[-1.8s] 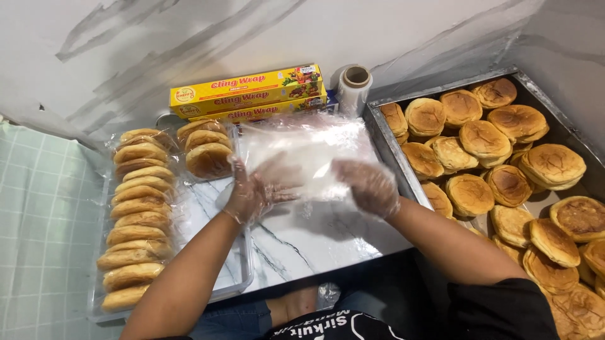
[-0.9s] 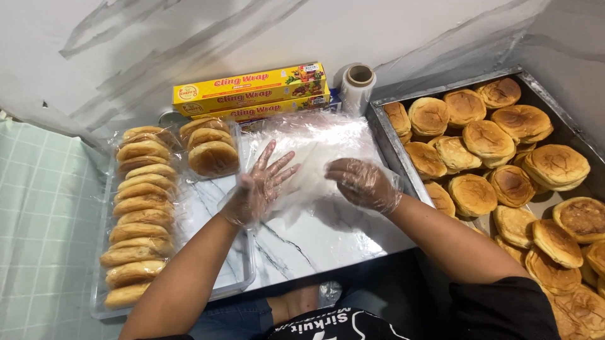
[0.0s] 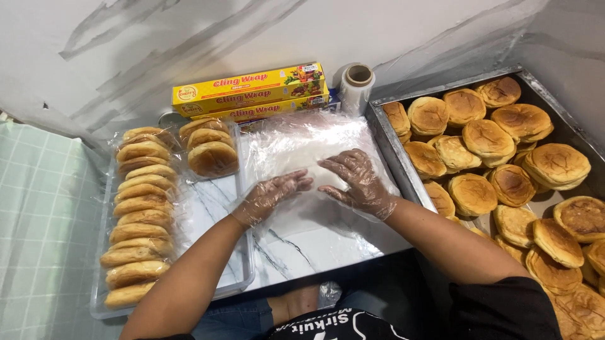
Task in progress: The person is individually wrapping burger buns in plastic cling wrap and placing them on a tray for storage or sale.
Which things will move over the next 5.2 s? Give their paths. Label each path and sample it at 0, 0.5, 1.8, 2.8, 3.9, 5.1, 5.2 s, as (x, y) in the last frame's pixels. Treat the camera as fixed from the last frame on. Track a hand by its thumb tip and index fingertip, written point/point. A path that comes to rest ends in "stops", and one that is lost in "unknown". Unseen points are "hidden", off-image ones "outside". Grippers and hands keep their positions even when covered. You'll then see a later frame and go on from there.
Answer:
round golden burger bun: (580, 218) (580, 218) (580, 218) (590, 219) (329, 200) (312, 222) (311, 217)
clear plastic wrapper bag: (304, 198) (306, 205) (316, 209) (317, 198) (298, 196) (307, 189) (307, 187)
left hand: (295, 181)/(305, 170) (299, 182)/(307, 173) (295, 188)/(305, 173) (299, 193)/(307, 175) (290, 180)/(293, 163) stops
right hand: (319, 190)/(320, 164) (318, 193)/(316, 187) (314, 212)/(308, 192) (575, 225)/outside (354, 215)/(344, 176) (331, 203)/(319, 211) (328, 205)/(317, 209)

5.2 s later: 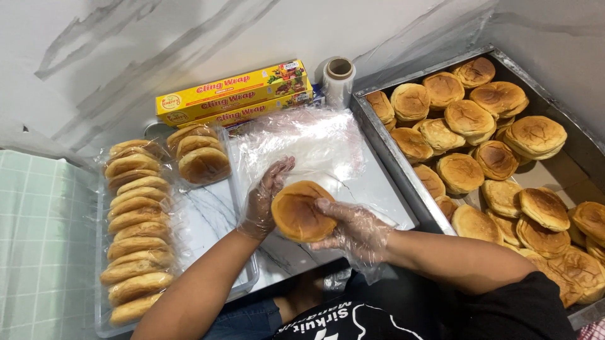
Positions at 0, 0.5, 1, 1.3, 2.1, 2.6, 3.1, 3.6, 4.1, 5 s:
round golden burger bun: (304, 212) (314, 179) (312, 168) (303, 168) (304, 167) (303, 168) (298, 181) (274, 166) (300, 173) (307, 174)
clear plastic wrapper bag: (298, 182) (309, 178) (309, 168) (301, 167) (302, 162) (302, 168) (298, 182) (276, 169) (299, 177) (307, 176)
left hand: (282, 176)/(285, 159) (298, 196)/(311, 176) (323, 209)/(330, 187) (330, 214)/(337, 193) (262, 155)/(250, 137) (297, 175)/(295, 165) (296, 178)/(298, 170) (270, 176)/(270, 163) (281, 174)/(279, 155) (279, 165)/(278, 164)
right hand: (320, 198)/(310, 204) (325, 188)/(314, 181) (327, 184)/(327, 171) (325, 184)/(323, 172) (324, 168)/(320, 155) (328, 168)/(327, 148) (326, 168)/(326, 155) (311, 192)/(308, 161) (333, 159)/(321, 154) (329, 152)/(329, 154)

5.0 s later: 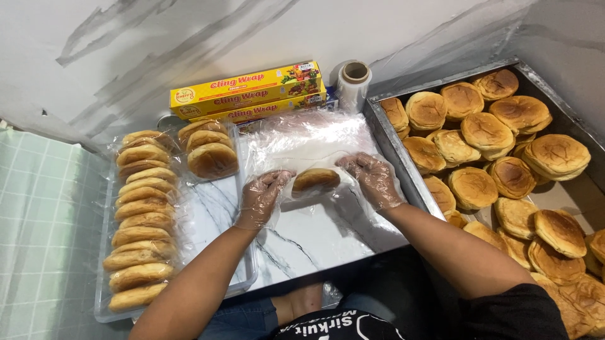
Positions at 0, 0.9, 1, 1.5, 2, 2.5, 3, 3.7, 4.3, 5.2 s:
round golden burger bun: (316, 181) (317, 190) (317, 193) (318, 197) (319, 203) (315, 209) (315, 206) (311, 209) (318, 215) (305, 197)
clear plastic wrapper bag: (316, 182) (316, 191) (316, 193) (317, 197) (318, 202) (314, 207) (312, 206) (309, 208) (314, 213) (305, 199)
left hand: (288, 168)/(288, 167) (297, 180)/(292, 185) (295, 181)/(289, 188) (294, 185)/(284, 192) (291, 195)/(281, 182) (291, 199)/(284, 184) (285, 191)/(277, 178) (287, 176)/(288, 173) (292, 183)/(291, 177) (298, 188)/(292, 177)
right hand: (340, 160)/(339, 161) (335, 166)/(340, 177) (335, 166)/(340, 179) (346, 174)/(342, 157) (347, 188)/(336, 179) (342, 193)/(322, 188) (325, 218)/(314, 193) (316, 217)/(308, 196) (326, 215)/(313, 196) (345, 159)/(330, 163)

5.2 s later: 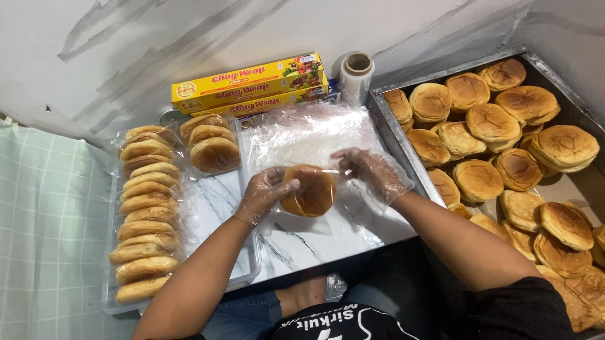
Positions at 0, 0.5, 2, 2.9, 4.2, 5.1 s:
round golden burger bun: (308, 191) (304, 189) (303, 192) (303, 185) (212, 162) (216, 168)
clear plastic wrapper bag: (308, 193) (304, 191) (303, 193) (303, 190) (212, 162) (216, 170)
left hand: (300, 182)/(295, 171) (295, 178)/(290, 169) (291, 178)/(289, 172) (293, 177)/(285, 168) (223, 160)/(219, 166) (214, 191)/(221, 154)
right hand: (348, 152)/(332, 156) (333, 174)/(333, 169) (337, 177)/(348, 176) (347, 154)/(351, 148) (348, 161)/(352, 156) (346, 162)/(348, 159)

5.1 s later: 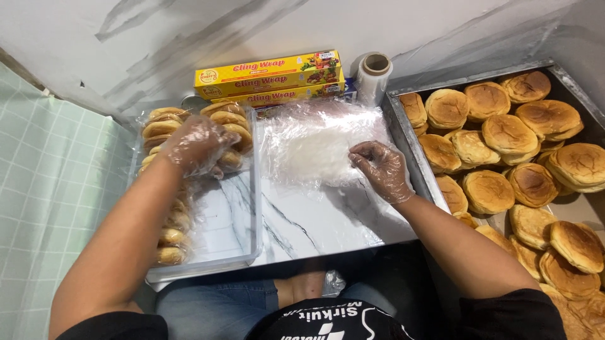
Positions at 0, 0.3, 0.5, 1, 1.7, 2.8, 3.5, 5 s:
clear plastic wrapper bag: hidden hidden hidden hidden (328, 153) (326, 156) (332, 162) (331, 166)
left hand: (221, 173)/(231, 139) (218, 159)/(215, 141) (225, 151)/(221, 137) (239, 171)/(240, 157) (316, 184)/(314, 162) (312, 178)/(310, 173) (320, 169)/(320, 165) (321, 168)/(316, 166)
right hand: (348, 156)/(351, 153) (348, 155)/(351, 152) (348, 156)/(349, 152) (346, 158)/(347, 154) (354, 150)/(357, 146) (347, 155)/(344, 154) (356, 148)/(357, 144) (353, 137)/(335, 170)

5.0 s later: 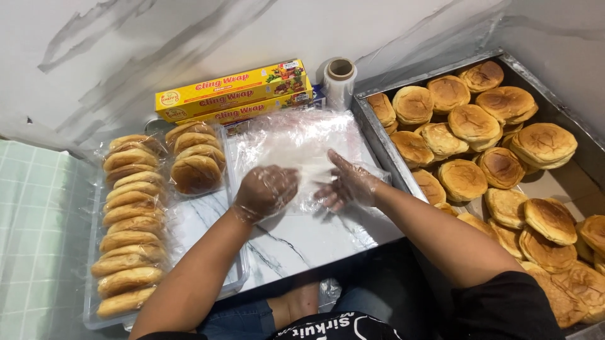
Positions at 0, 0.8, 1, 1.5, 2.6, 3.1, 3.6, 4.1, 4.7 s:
clear plastic wrapper bag: (308, 179) (308, 190) (306, 194) (303, 201) (310, 216) (308, 213) (310, 215) (307, 213) (310, 218)
left hand: (299, 181)/(294, 180) (288, 176)/(277, 159) (285, 182)/(284, 179) (286, 191)/(283, 189) (289, 205)/(290, 208) (283, 207)/(284, 206) (284, 199)/(287, 205) (286, 194)/(288, 201) (296, 203)/(299, 208)
right hand: (327, 146)/(314, 181) (330, 185)/(322, 156) (329, 184)/(323, 146) (316, 180)/(317, 177) (326, 194)/(333, 206) (319, 187)/(332, 197) (323, 185)/(321, 193) (328, 183)/(339, 200) (356, 133)/(339, 131)

